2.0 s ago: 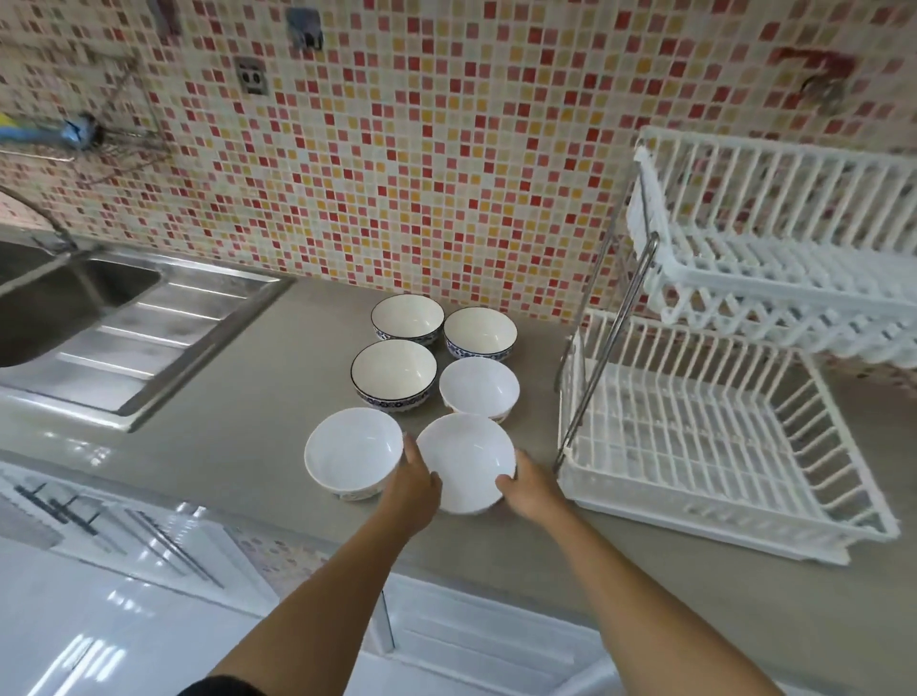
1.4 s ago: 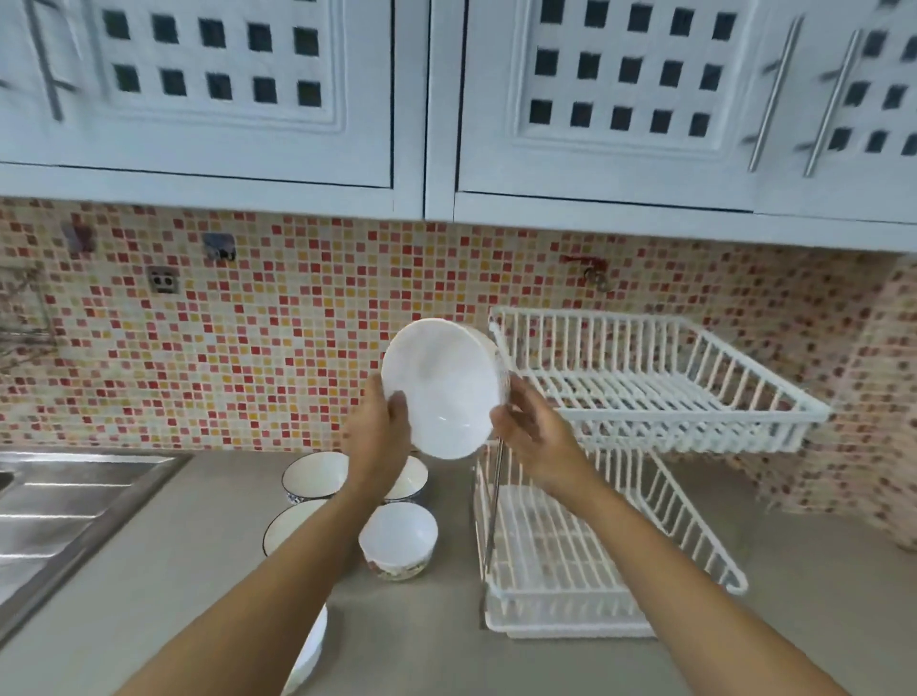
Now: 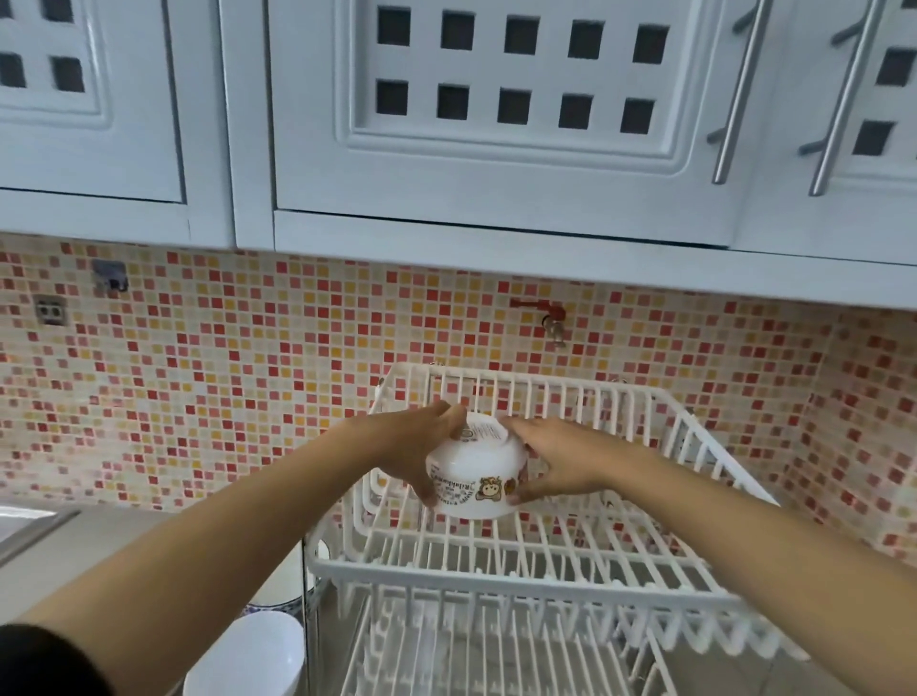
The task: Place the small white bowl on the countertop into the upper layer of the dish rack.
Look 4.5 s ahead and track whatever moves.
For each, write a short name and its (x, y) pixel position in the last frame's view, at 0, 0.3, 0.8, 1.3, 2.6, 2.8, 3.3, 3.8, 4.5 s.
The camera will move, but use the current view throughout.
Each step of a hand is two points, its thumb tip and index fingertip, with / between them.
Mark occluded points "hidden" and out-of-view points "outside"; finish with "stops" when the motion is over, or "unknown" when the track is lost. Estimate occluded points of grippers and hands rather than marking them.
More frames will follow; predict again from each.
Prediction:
small white bowl with cartoon print: (477, 466) (472, 470) (406, 492) (406, 492) (406, 492) (406, 492) (406, 492) (406, 492) hidden
small white bowl with red print: outside outside outside outside (14, 649) (148, 515) (405, 399) (488, 431) (464, 459)
left hand: (432, 505)/(458, 433) (428, 493)/(463, 414) (207, 433)/(222, 367) outside outside/(29, 563) (152, 400)/(198, 367) (396, 432)/(398, 317) (480, 472)/(468, 395) (467, 479)/(453, 395)
right hand: (503, 502)/(494, 414) (499, 503)/(491, 402) (210, 448)/(261, 359) outside/(97, 670) outside/(128, 593) (169, 597)/(279, 438) (417, 483)/(431, 327) (494, 478)/(498, 376) (488, 485)/(491, 400)

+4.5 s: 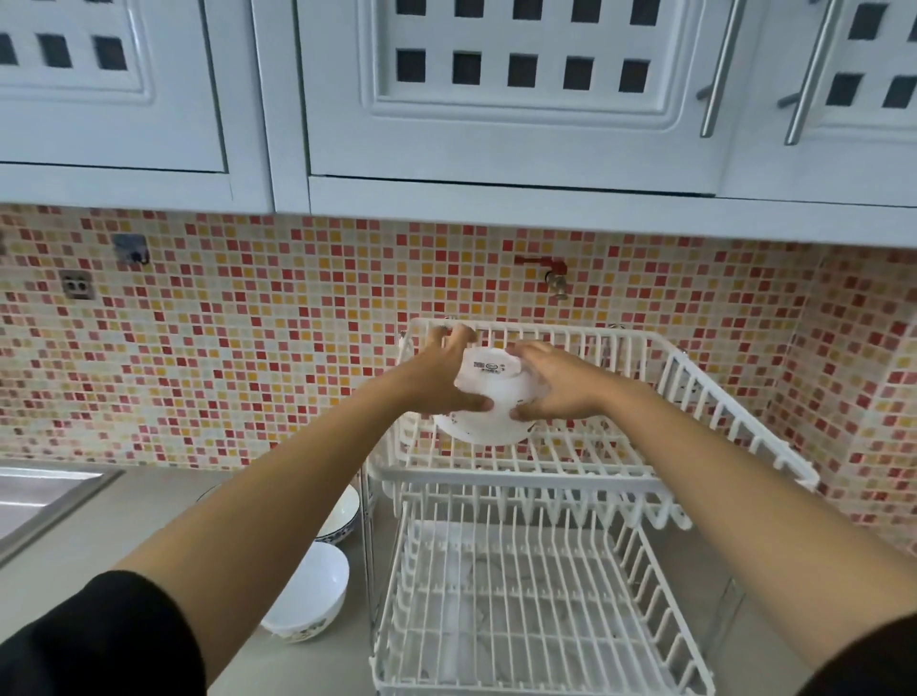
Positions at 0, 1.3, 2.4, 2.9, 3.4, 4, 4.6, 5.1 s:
small white bowl with QR label: (308, 593) (308, 593) (255, 514) (221, 335) (466, 347) (494, 396) stops
left hand: (491, 408)/(474, 340) (231, 595)/(221, 604) (202, 571)/(209, 567) (105, 298)/(139, 258) (457, 379)/(443, 306) (480, 458)/(472, 404) (445, 410)/(449, 344) (204, 451)/(218, 378)
right hand: (508, 413)/(507, 344) (318, 578)/(347, 569) (245, 561)/(297, 523) (194, 428)/(266, 296) (482, 418)/(460, 302) (514, 447)/(530, 356) (516, 417)/(543, 335) (289, 435)/(307, 370)

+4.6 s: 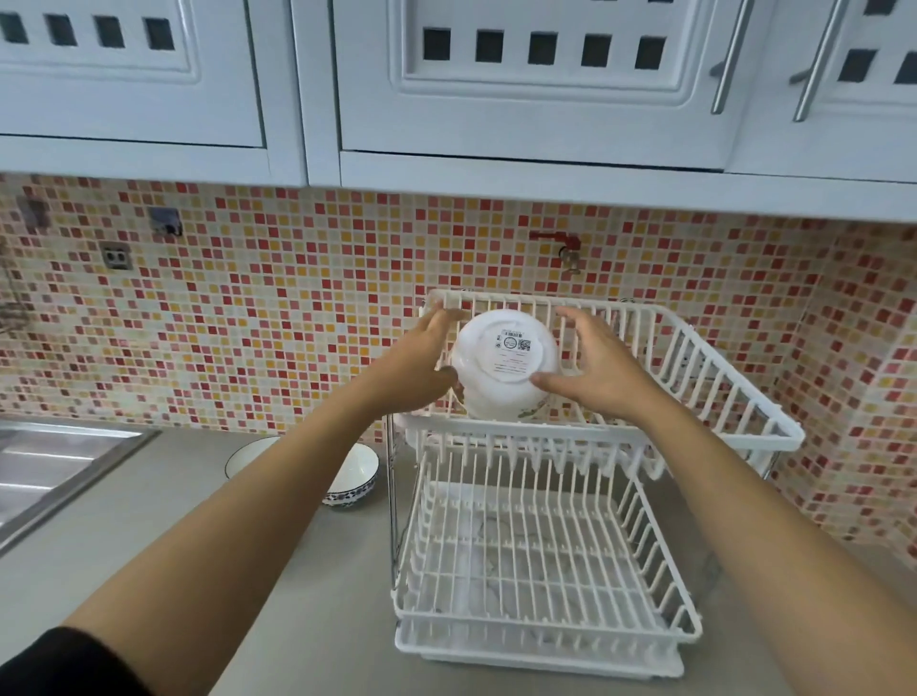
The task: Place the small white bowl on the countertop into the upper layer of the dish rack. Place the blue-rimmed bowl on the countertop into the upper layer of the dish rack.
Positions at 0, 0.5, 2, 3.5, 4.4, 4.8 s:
blue-rimmed bowl with geometric band: (223, 529) (223, 529) (236, 524) (655, 264) (634, 361) (621, 380)
left hand: (463, 370)/(467, 310) (253, 398)/(261, 336) (165, 538)/(177, 523) (594, 211)/(593, 240) (649, 392)/(619, 325) (643, 406)/(607, 326)
right hand: (528, 377)/(554, 304) (327, 384)/(341, 329) (275, 522)/(276, 519) (779, 242)/(716, 213) (682, 401)/(646, 327) (675, 416)/(636, 351)

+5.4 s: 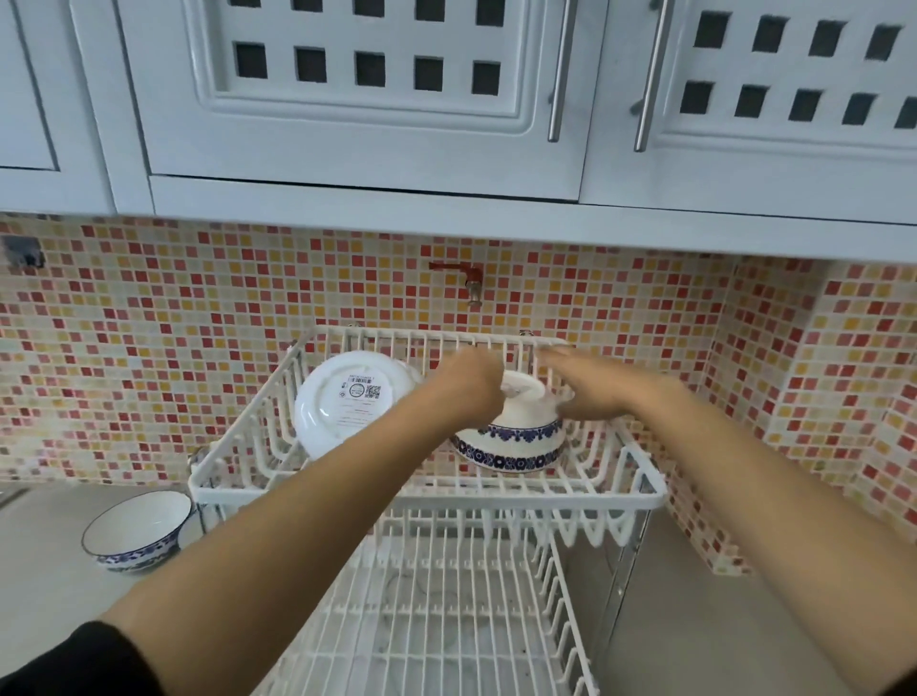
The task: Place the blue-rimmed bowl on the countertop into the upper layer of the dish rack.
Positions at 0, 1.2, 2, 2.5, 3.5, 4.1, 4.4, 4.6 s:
blue-rimmed floral bowl: (138, 531) (138, 531) (226, 529) (174, 528) outside (512, 301) (544, 353) (536, 371)
left hand: (497, 389)/(486, 375) outside (185, 550)/(180, 543) (111, 571)/(116, 546) outside (487, 322)/(457, 261) (551, 392)/(507, 305) (534, 409)/(511, 316)
right hand: (557, 414)/(531, 345) (123, 548)/(188, 514) (245, 547)/(270, 540) (191, 564)/(216, 518) outside/(42, 231) (568, 335)/(560, 248) (572, 404)/(575, 285) (558, 418)/(555, 312)

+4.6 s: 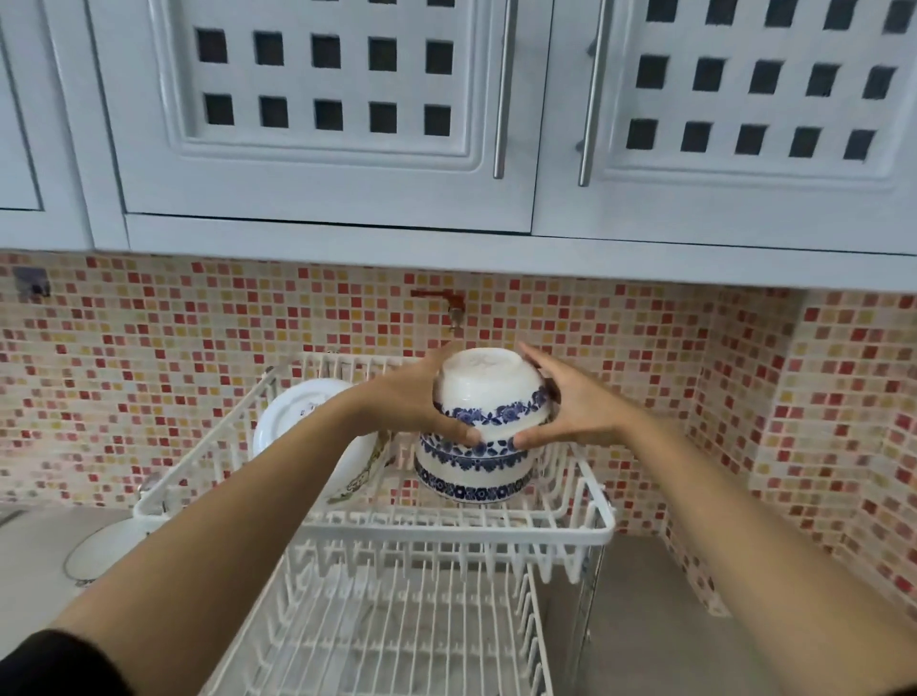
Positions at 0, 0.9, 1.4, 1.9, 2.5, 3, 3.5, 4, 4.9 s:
blue-rimmed floral bowl: (491, 400) (479, 431) (454, 434) stops
blue-rimmed floral bowl: (100, 552) (100, 552) (100, 552) (100, 552) (100, 552) (112, 545) (97, 550) outside (67, 330)
left hand: (483, 440)/(470, 346) (477, 472)/(460, 375) (319, 374)/(330, 336) outside outside (76, 555)/(53, 550) (58, 562)/(41, 554) outside outside/(37, 254)
right hand: (508, 449)/(514, 341) (507, 479)/(493, 398) (364, 400)/(395, 348) outside/(50, 436) (77, 573)/(139, 536) (140, 544)/(182, 542) (131, 570)/(150, 543) (29, 607)/(53, 542) (120, 277)/(221, 263)

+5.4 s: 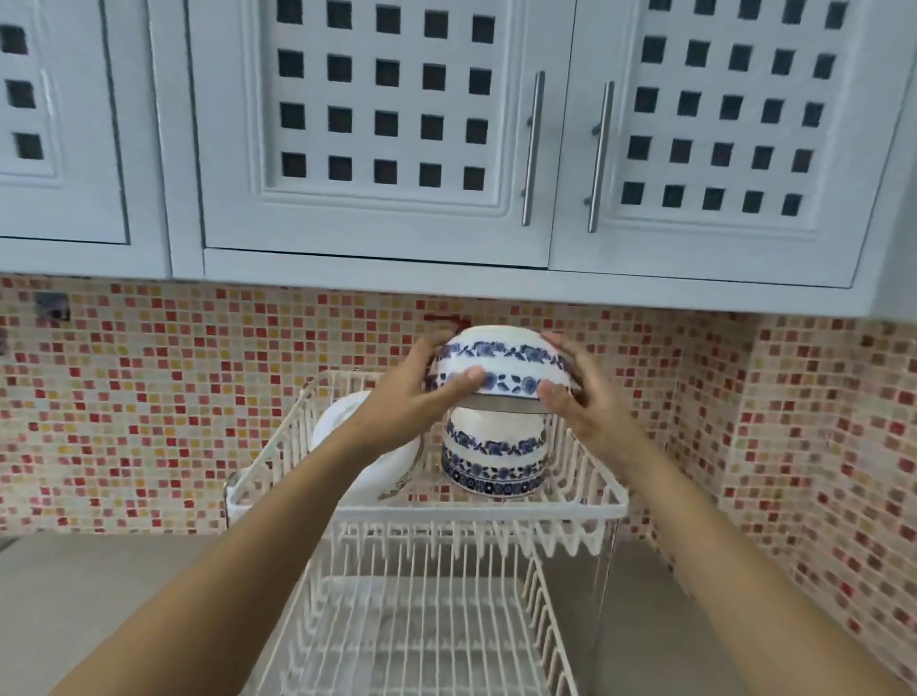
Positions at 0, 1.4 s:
blue-rimmed floral bowl: (502, 367) (506, 444)
left hand: (487, 369)/(460, 334) (483, 493)/(475, 394)
right hand: (540, 391)/(534, 336) (528, 503)/(524, 390)

